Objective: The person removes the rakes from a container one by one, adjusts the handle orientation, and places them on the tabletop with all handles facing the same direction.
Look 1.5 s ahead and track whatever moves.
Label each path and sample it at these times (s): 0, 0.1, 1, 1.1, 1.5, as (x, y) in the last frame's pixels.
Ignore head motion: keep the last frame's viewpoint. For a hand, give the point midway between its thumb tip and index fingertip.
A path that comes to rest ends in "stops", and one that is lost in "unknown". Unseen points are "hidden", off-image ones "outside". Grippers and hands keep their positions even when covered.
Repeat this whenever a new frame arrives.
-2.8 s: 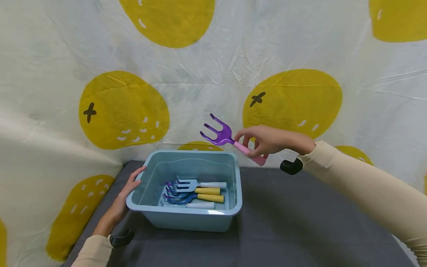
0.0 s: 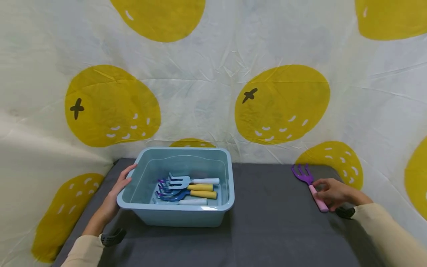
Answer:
right hand: (320, 191) (320, 189) (282, 147) (277, 145) (255, 140)

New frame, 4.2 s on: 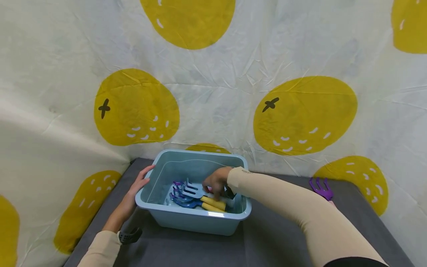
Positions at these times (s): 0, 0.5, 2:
light blue rake with pale handle: (206, 194) (204, 193) (259, 143)
right hand: (216, 198) (213, 197) (269, 150)

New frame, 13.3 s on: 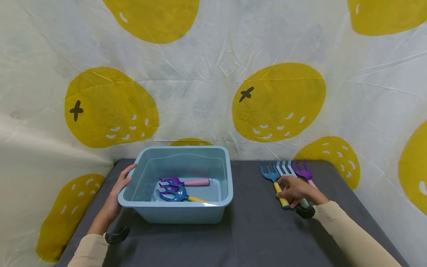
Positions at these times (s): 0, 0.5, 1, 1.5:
right hand: (282, 192) (282, 191) (278, 172) (260, 143)

